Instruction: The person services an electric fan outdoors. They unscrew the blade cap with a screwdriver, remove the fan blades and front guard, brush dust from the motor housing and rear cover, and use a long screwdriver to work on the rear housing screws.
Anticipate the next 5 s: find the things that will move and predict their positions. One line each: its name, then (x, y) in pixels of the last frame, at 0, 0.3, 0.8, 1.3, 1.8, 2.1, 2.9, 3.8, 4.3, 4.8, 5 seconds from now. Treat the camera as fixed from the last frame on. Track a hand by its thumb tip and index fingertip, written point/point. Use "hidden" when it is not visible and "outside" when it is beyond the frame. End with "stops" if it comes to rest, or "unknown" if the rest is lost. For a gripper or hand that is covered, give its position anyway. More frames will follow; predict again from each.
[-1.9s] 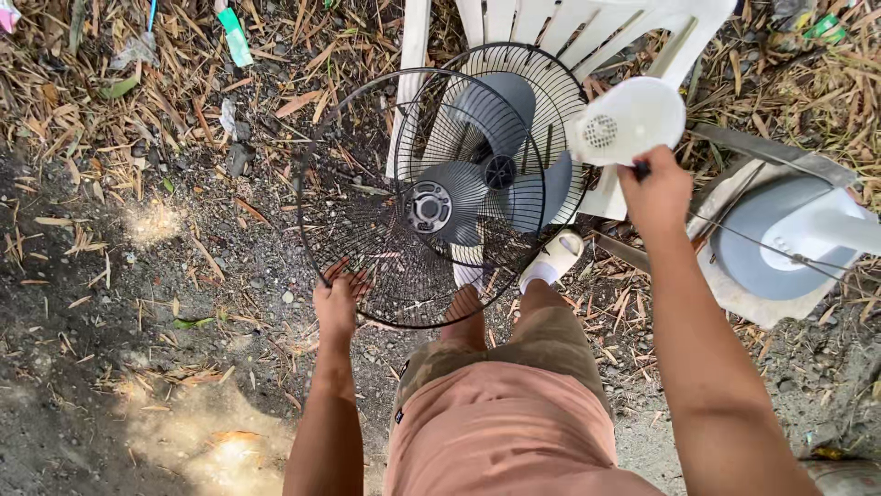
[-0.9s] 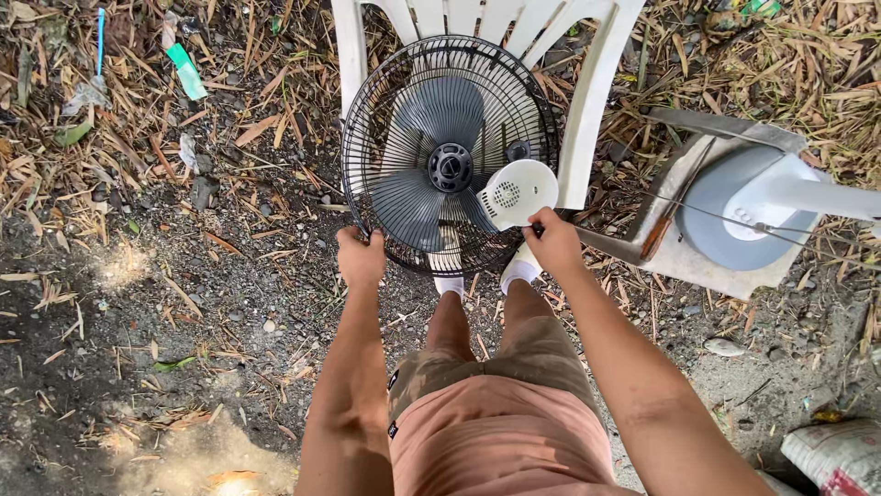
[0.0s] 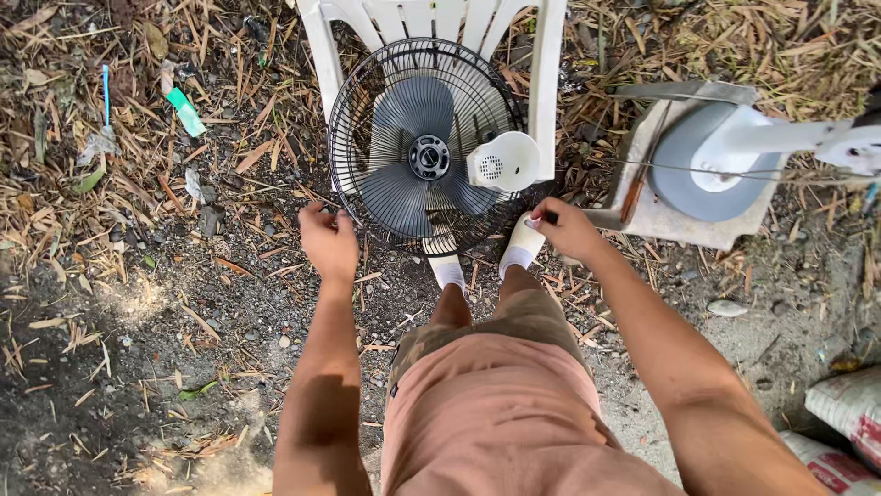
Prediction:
yellow-handled paintbrush: (540, 220) (538, 267) (603, 371) (776, 357) (764, 389) (754, 389) (701, 378) (773, 231) (759, 199) (808, 238) (808, 238)
long brown-handled screwdriver: (637, 179) (637, 179) (637, 179) (637, 179) (637, 179) (637, 179) (637, 179) (630, 174) (625, 205) (768, 240) (785, 235)
left hand: (342, 214)/(322, 207) (461, 262)/(449, 229) (503, 302)/(507, 270) (615, 303)/(634, 265) (594, 345)/(588, 333) (560, 356)/(554, 355) (564, 373)/(543, 373) (618, 184)/(613, 164) (610, 209)/(607, 191) (694, 262)/(695, 248) (756, 262)/(755, 251)
right hand: (533, 225)/(536, 218) (551, 223)/(532, 236) (569, 294)/(560, 292) (644, 334)/(639, 314) (676, 394)/(685, 392) (669, 391)/(676, 387) (661, 401)/(659, 401) (718, 216)/(726, 201) (722, 176)/(736, 157) (718, 233)/(719, 216) (708, 260)/(720, 233)

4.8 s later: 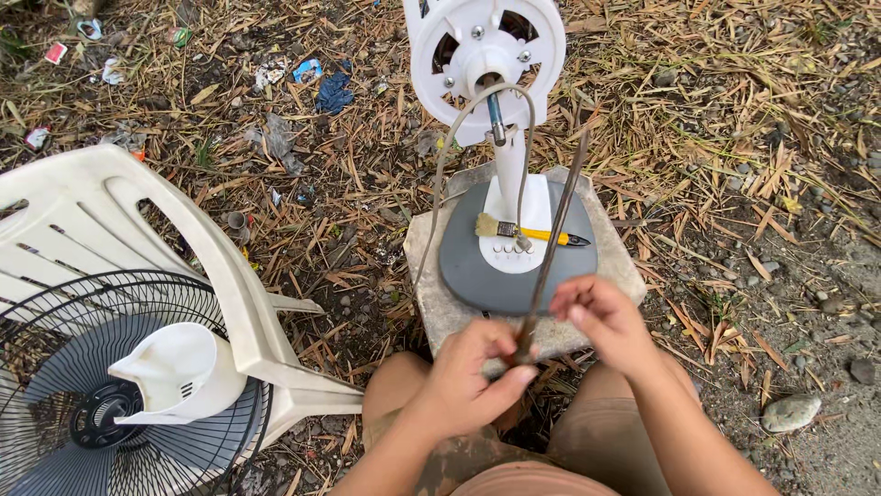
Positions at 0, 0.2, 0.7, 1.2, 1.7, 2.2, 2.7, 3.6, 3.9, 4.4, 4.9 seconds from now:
long brown-handled screwdriver: (542, 276) (571, 256) (608, 285) (740, 319) (749, 248) (734, 257) (703, 253) (689, 268) (684, 269) (685, 276) (693, 255)
left hand: (527, 371)/(505, 347) (585, 319)/(560, 304) (608, 268)/(603, 247) (582, 342)/(584, 299) (420, 12)/outside (464, 25)/outside (468, 27)/outside (491, 39)/outside (493, 38)/outside (495, 40)/outside (487, 32)/outside
right hand: (569, 311)/(558, 290) (578, 356)/(569, 310) (732, 411)/(697, 333) outside/(832, 385) (846, 361)/(830, 296) (787, 360)/(789, 286) (758, 359)/(756, 290) (729, 374)/(741, 313) (726, 374)/(734, 311) (690, 366)/(697, 333) (764, 373)/(691, 308)

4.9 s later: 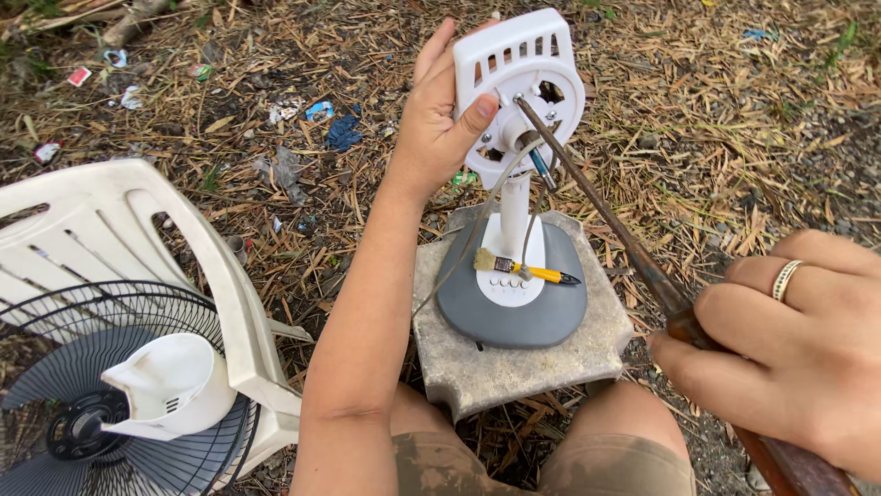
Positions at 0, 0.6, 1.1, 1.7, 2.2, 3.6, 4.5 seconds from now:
long brown-handled screwdriver: (666, 293) (718, 269) (705, 283) (693, 348) (576, 373) (588, 342) (587, 343)
left hand: (499, 100)/(503, 51) (497, 93)/(496, 50) (499, 94)/(498, 57) (422, 119)/(419, 50) (516, 367)/(498, 349) (472, 148)/(463, 119) (472, 152)/(464, 120)
right hand: (731, 406)/(667, 344) (737, 331)/(835, 312) (818, 433)/(783, 363) outside/(813, 443) (647, 423)/(606, 371) (636, 419)/(591, 383) (644, 415)/(571, 382)

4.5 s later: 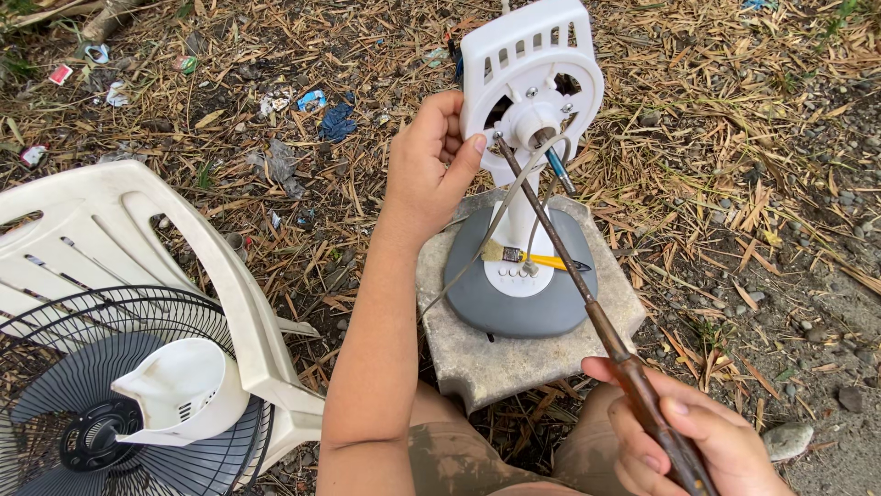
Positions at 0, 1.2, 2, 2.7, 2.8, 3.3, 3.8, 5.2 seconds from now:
long brown-handled screwdriver: (606, 331) (647, 311) (687, 284) (713, 331) (719, 324) (652, 271) (643, 269) (661, 258)
white fan body with grey base: (526, 168) (527, 166) (520, 155) (520, 155) (520, 155) (520, 155) (518, 148) (517, 148)
left hand: (482, 138)/(472, 104) (480, 132)/(472, 97) (445, 182)/(410, 131) (405, 389)/(400, 377) (402, 405)/(396, 388) (436, 152)/(408, 110) (486, 134)/(474, 104) (490, 124)/(485, 111)
right hand: (669, 402)/(591, 371) (734, 389)/(676, 328) (755, 360)/(731, 295) (794, 373)/(766, 314) (797, 378)/(780, 332) (744, 347)/(720, 297) (732, 341)/(704, 292) (766, 426)/(786, 346)

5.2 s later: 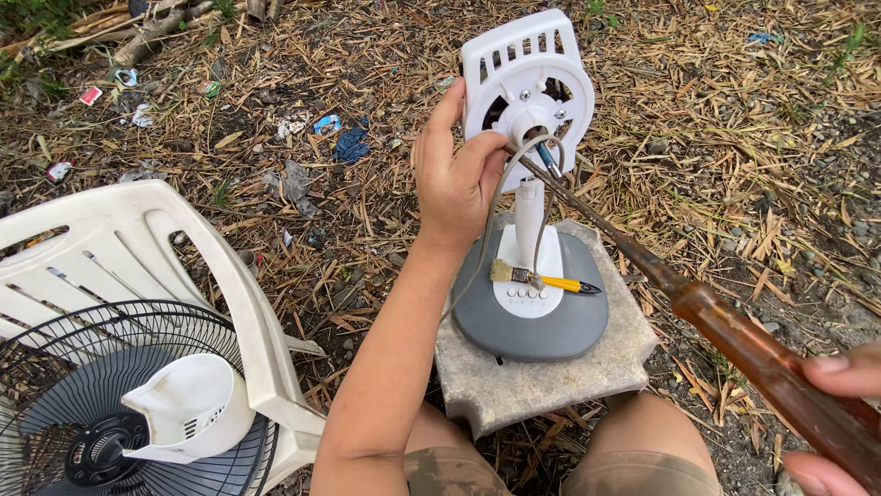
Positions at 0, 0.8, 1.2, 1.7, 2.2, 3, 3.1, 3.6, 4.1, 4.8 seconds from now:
long brown-handled screwdriver: (674, 285) (650, 296) (634, 301) (608, 308) (611, 315) (555, 320) (545, 325) (559, 319) (572, 319) (703, 321)
left hand: (503, 150)/(499, 139) (506, 147)/(500, 131) (484, 145)/(468, 123) (560, 264)/(572, 240) (585, 237)/(570, 232) (528, 234)/(536, 216) (528, 229)/(528, 218) (544, 220)/(523, 215) (536, 214)/(531, 205) (472, 150)/(475, 128)
right hand: (791, 463)/(808, 379) (800, 446)/(812, 383) (708, 468)/(769, 430) (703, 448)/(700, 429) (634, 452)/(719, 446) (578, 419)/(600, 416) (572, 410)/(595, 414) (543, 376)/(604, 374) (561, 365)/(612, 360) (714, 363)/(824, 361)

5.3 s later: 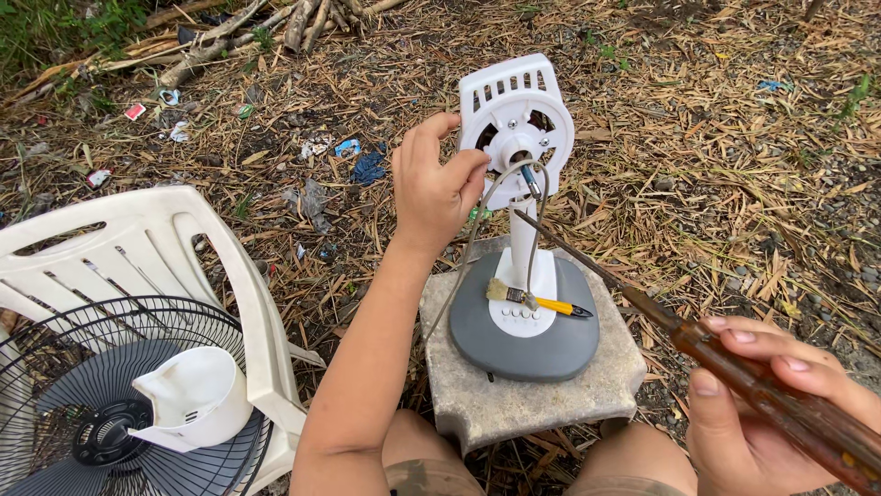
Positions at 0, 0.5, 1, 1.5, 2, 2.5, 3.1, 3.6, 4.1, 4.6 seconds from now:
long brown-handled screwdriver: (683, 335) (690, 333) (672, 324) (643, 318) (627, 320) (616, 314) (624, 301) (625, 297) (588, 311) (526, 334)
left hand: (483, 168)/(483, 154) (487, 167)/(473, 157) (497, 167)/(478, 157) (483, 169)/(474, 161) (482, 169)/(475, 160) (485, 171)/(491, 153) (486, 169)/(477, 157) (485, 169)/(483, 156) (507, 235)/(523, 210) (516, 231)/(507, 227)
right hand: (701, 367)/(776, 376) (706, 368)/(784, 380) (692, 367)/(774, 376) (652, 351)/(735, 354) (631, 355)/(711, 353) (617, 356)/(692, 359) (632, 355)/(736, 353) (639, 361)/(774, 358) (607, 393)/(654, 394) (550, 393)/(567, 394)

